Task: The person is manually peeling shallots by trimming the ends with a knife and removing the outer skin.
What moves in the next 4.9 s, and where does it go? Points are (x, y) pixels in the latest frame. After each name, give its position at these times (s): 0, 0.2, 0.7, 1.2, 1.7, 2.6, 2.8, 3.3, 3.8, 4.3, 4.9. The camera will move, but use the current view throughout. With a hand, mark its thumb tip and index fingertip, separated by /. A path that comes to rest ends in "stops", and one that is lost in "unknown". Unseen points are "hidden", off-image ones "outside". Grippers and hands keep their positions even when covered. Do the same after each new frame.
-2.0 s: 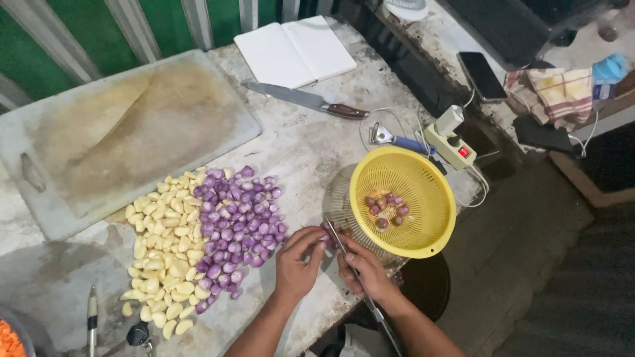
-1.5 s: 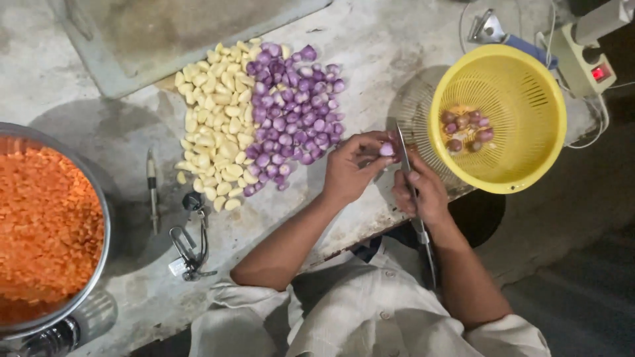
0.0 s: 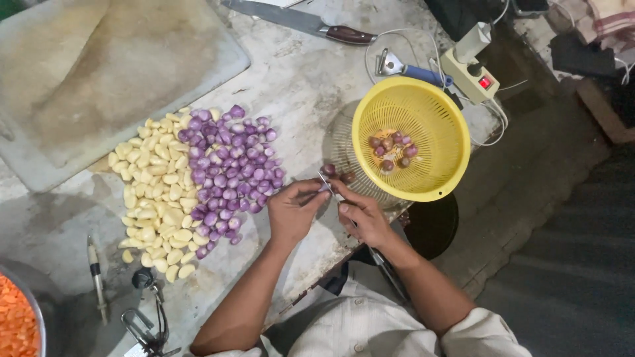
small purple shallot: (324, 187) (325, 186) (324, 186) (321, 183) (319, 182) (313, 179) (312, 179) (317, 177) stops
left hand: (331, 195)/(321, 186) (330, 194)/(321, 186) (325, 193)/(321, 182) (321, 187)/(316, 175) (315, 185)/(312, 176) (310, 182)/(308, 175) (309, 182)/(308, 173) (315, 182)/(311, 174) (319, 186)/(313, 177) (319, 185)/(314, 176) (326, 190)/(315, 176)

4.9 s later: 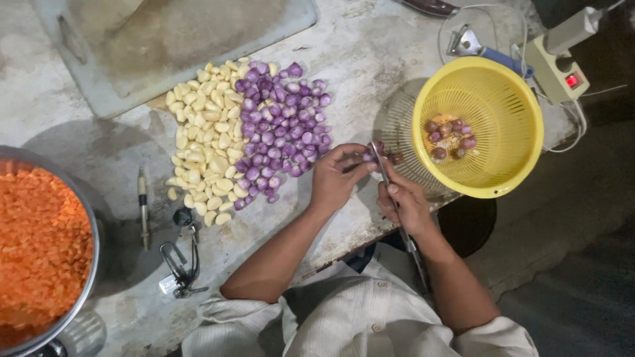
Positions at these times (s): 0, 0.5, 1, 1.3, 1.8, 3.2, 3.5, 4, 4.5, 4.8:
steel kitchen knife: (400, 213) (404, 213) (404, 211) (418, 221) (484, 294) (396, 214) (389, 214) (383, 215) (385, 217) (390, 218)
small purple shallot: (368, 157) (365, 150) (359, 146) hidden hidden (346, 150) stops
small purple shallot: hidden hidden (379, 172) (379, 172) (379, 172) hidden (352, 158) (354, 160) (356, 160) (361, 162)
piece of shallot skin: hidden hidden (380, 152) (392, 165) (463, 237) hidden hidden hidden hidden hidden
left hand: (375, 166)/(366, 150) (364, 155)/(364, 143) (356, 151)/(359, 136) (359, 157)/(364, 146) (356, 164)/(362, 146) (367, 174)/(365, 166) (353, 162)/(353, 146) (352, 162)/(353, 151) (352, 161)/(353, 151) (357, 165)/(359, 158)
right hand: (392, 185)/(382, 155) (397, 182)/(387, 151) (403, 182)/(390, 150) (424, 192)/(399, 159) (488, 265)/(470, 239) (397, 180)/(379, 155) (389, 185)/(371, 158) (380, 189)/(363, 160) (378, 190)/(368, 158) (379, 187)/(369, 157)

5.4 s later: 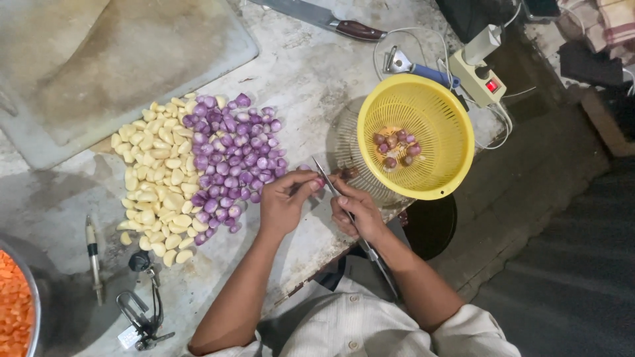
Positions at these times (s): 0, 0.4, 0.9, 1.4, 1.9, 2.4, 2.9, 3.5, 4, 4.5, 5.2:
small purple shallot: (317, 183) (312, 178) (308, 176) (309, 174) (310, 174) (312, 173) (314, 177) (316, 181) (317, 180) (314, 179) (303, 173)
left hand: (317, 183)/(318, 175) (308, 178)/(312, 171) (308, 180)/(307, 171) (300, 173)/(302, 166) (305, 175)/(302, 164) (314, 177)/(308, 168) (317, 179)/(310, 168) (320, 184)/(312, 175) (318, 183)/(316, 173) (315, 180)/(312, 170) (301, 174)/(300, 164)

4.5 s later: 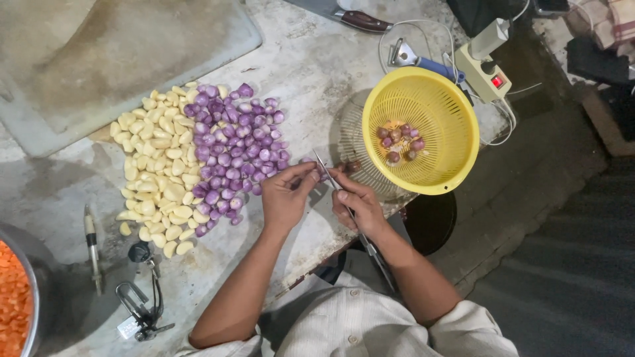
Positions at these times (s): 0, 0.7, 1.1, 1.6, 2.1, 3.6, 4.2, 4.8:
left hand: (317, 175)/(315, 165) (304, 169)/(303, 159) (312, 172)/(308, 157) (320, 177)/(317, 164) (319, 179)/(315, 166) (307, 170)/(309, 159) (320, 174)/(315, 160) (320, 176)/(314, 165)

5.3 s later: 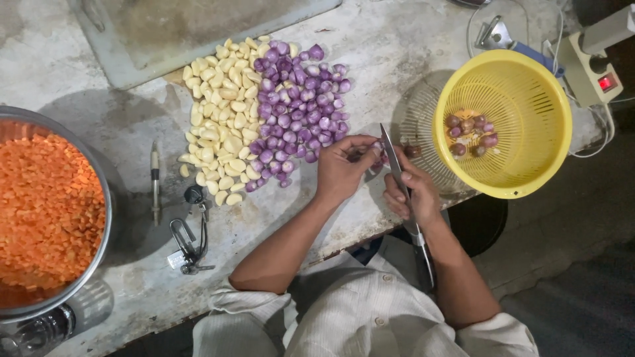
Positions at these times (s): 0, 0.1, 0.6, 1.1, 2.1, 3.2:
left hand: (380, 152)/(377, 140) (378, 153)/(378, 141) (373, 151)/(376, 139) (376, 148)/(369, 129) (375, 150)/(376, 135) (375, 153)/(378, 138)

